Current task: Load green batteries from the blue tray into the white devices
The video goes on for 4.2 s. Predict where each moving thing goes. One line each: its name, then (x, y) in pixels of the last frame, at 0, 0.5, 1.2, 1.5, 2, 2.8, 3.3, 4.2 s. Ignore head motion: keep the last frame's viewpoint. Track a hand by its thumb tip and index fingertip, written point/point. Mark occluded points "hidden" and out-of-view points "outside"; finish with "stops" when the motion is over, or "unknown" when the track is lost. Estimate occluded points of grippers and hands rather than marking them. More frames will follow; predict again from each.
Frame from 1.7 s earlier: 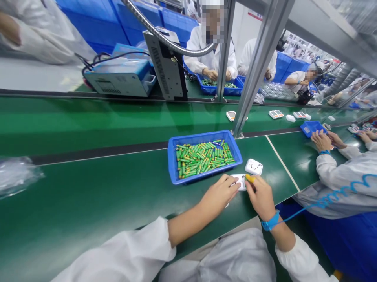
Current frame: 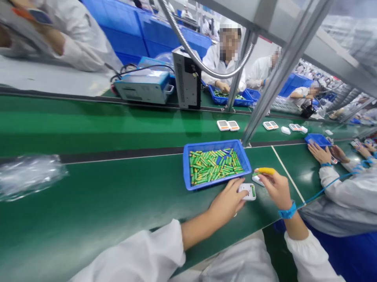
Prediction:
white device: hidden hidden (235, 205) (235, 220) (262, 220) (284, 174) (288, 174) (288, 174)
white device: (247, 192) (247, 193) (250, 196) (244, 199) (272, 202) (293, 171) stops
white device: (259, 179) (259, 179) (259, 179) (259, 179) (259, 179) (259, 179) (243, 192) (244, 200)
white device: (286, 130) (286, 130) (286, 130) (286, 130) (286, 130) (286, 130) (286, 130) (265, 164)
green battery: hidden hidden hidden (235, 221) (261, 221) hidden hidden hidden
green battery: (256, 173) (252, 192) (254, 197) (246, 202) (273, 206) hidden hidden hidden
left hand: (243, 201)/(248, 197) (241, 200)/(247, 196) (240, 208)/(245, 190) (227, 232)/(238, 206) (258, 231)/(270, 204) (283, 188)/(289, 175) (244, 213)/(256, 207) (235, 207)/(247, 193)
right hand: (258, 176)/(255, 171) (254, 199)/(250, 196) (253, 201)/(249, 188) (243, 205)/(244, 195) (269, 208)/(269, 198) (289, 170)/(289, 164) (261, 138)/(265, 132) (256, 165)/(263, 157)

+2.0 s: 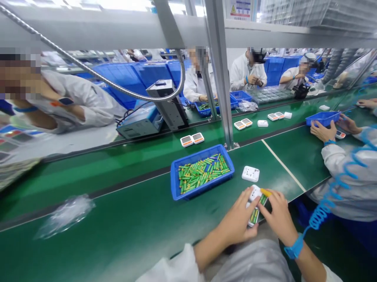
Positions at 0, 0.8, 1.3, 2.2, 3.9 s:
white device: (252, 215) (278, 163) (281, 162) (281, 162) hidden
white device: (257, 196) (287, 158) (290, 158) (290, 158) hidden
white device: (250, 174) (250, 174) (230, 191) (228, 199) (223, 208)
white device: (263, 123) (263, 123) (263, 123) (248, 159) (233, 193)
white device: (287, 115) (287, 115) (287, 115) (287, 115) (264, 123)
left hand: (252, 226)/(260, 198) (279, 178)/(283, 164) (238, 211)/(248, 203) (225, 207)/(234, 191) (224, 222)/(231, 209)
right hand: (259, 201)/(257, 192) (284, 158)/(285, 151) (251, 133)/(254, 126) (248, 161)/(255, 152) (259, 124)/(268, 118)

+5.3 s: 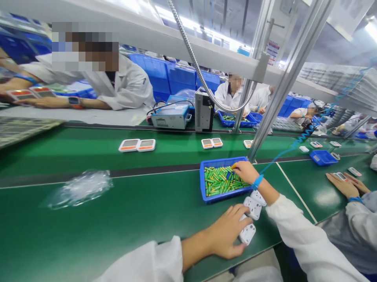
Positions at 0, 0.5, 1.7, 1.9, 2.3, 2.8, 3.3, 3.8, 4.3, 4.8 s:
green battery: hidden (230, 168) (252, 222) (252, 225) (253, 226) (253, 227) (253, 226) (253, 222) stops
green battery: hidden hidden hidden hidden hidden (227, 175) (244, 186) (250, 223) stops
left hand: (243, 251)/(254, 224) (240, 247)/(254, 227) (245, 243)/(247, 221) (245, 242)/(247, 221) (247, 242)/(247, 221) (249, 248)/(247, 222) (247, 248)/(248, 222) (245, 241)/(248, 220) (246, 241)/(248, 221) (244, 238)/(250, 219)
right hand: (232, 173)/(233, 166) (232, 171)/(230, 170) (253, 221)/(251, 223) (253, 228)/(248, 223) (250, 212)/(245, 206) (230, 176)/(229, 179) (245, 189)/(243, 185) (252, 226)/(250, 228) (252, 233)/(247, 229) (256, 233)/(248, 227)

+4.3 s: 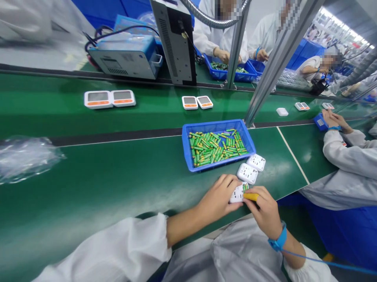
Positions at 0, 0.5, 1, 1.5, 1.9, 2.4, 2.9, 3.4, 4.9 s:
green battery: (247, 188) (246, 188) (246, 193) (246, 193) (245, 192) (247, 195) (247, 196) (247, 196) hidden
green battery: hidden hidden hidden hidden (241, 140) (259, 175) (257, 178) stops
left hand: (239, 203)/(243, 187) (238, 201)/(244, 186) (238, 203)/(249, 186) (239, 204)/(249, 186) (237, 203)/(249, 187) (239, 204)/(252, 189) stops
right hand: (246, 199)/(241, 197) (250, 199)/(243, 195) (227, 143)/(222, 145) (228, 145)/(225, 147) (244, 144)/(236, 140) (261, 177)/(257, 173) (259, 177)/(256, 174) (259, 184)/(255, 177) (236, 152)/(232, 151)

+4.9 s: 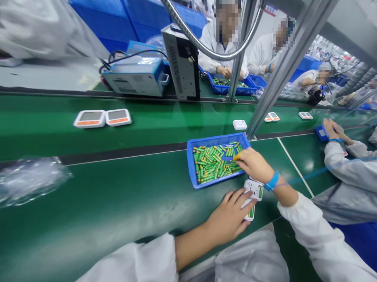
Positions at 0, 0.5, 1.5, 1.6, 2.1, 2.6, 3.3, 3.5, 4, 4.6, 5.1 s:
white device: (248, 210) (248, 210) (248, 209) (248, 209) (248, 213) (274, 186) (299, 161) stops
white device: (254, 190) (254, 190) (252, 190) (253, 190) (255, 195) (294, 179) (307, 159) stops
white device: (259, 175) (259, 175) (259, 175) (259, 175) (259, 175) (259, 175) (259, 175) (257, 175) (266, 181) hidden hidden
white device: (240, 125) (240, 125) (240, 125) (240, 125) (240, 125) (240, 125) (240, 125) (230, 125) (200, 127) (244, 209) (241, 207)
green battery: hidden (236, 155) (259, 191) (260, 191) hidden hidden hidden hidden hidden hidden hidden
green battery: hidden hidden hidden hidden hidden hidden hidden hidden hidden (217, 154) (247, 175)
left hand: (250, 221)/(256, 202) (249, 222)/(257, 202) (243, 218)/(257, 201) (242, 218)/(256, 201) (248, 216)/(256, 198) (296, 192)/(296, 183) (254, 148)/(249, 140) unknown
right hand: (239, 165)/(235, 165) (238, 159)/(236, 159) (260, 202)/(255, 195) (261, 201)/(256, 195) (263, 209)/(257, 200) (303, 190)/(298, 185) (275, 188)/(275, 175) (256, 183)/(255, 171) (260, 181)/(257, 171) (221, 157)/(215, 157) (245, 177)/(242, 173)

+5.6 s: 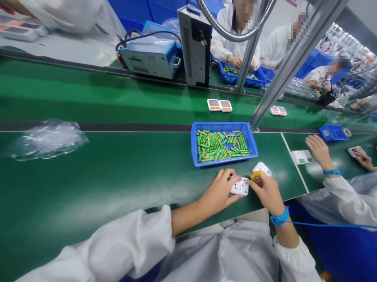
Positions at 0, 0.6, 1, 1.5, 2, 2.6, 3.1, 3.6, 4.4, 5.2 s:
white device: (239, 186) (238, 185) (238, 184) (238, 184) (234, 186) (239, 184) (243, 184) (243, 184) (242, 186) (247, 186)
green battery: (249, 179) (247, 183) (247, 186) (247, 187) (247, 187) (247, 188) (246, 185) (247, 185) (247, 189) (247, 188)
left hand: (238, 196)/(241, 181) (239, 196)/(241, 182) (239, 196)/(240, 184) (238, 196)/(240, 183) (240, 197)/(240, 184) (238, 199)/(242, 182) (237, 196)/(242, 180) (238, 197)/(243, 179) (235, 197)/(246, 183) (246, 195)/(256, 181)
right hand: (248, 182)/(250, 181) (247, 178)/(249, 176) (249, 188)/(246, 180) (250, 183)/(245, 177) (220, 142)/(216, 138) (254, 191)/(252, 185) (246, 197)/(242, 191) (247, 196)/(242, 189) (239, 154)/(235, 152) (266, 154)/(266, 151)

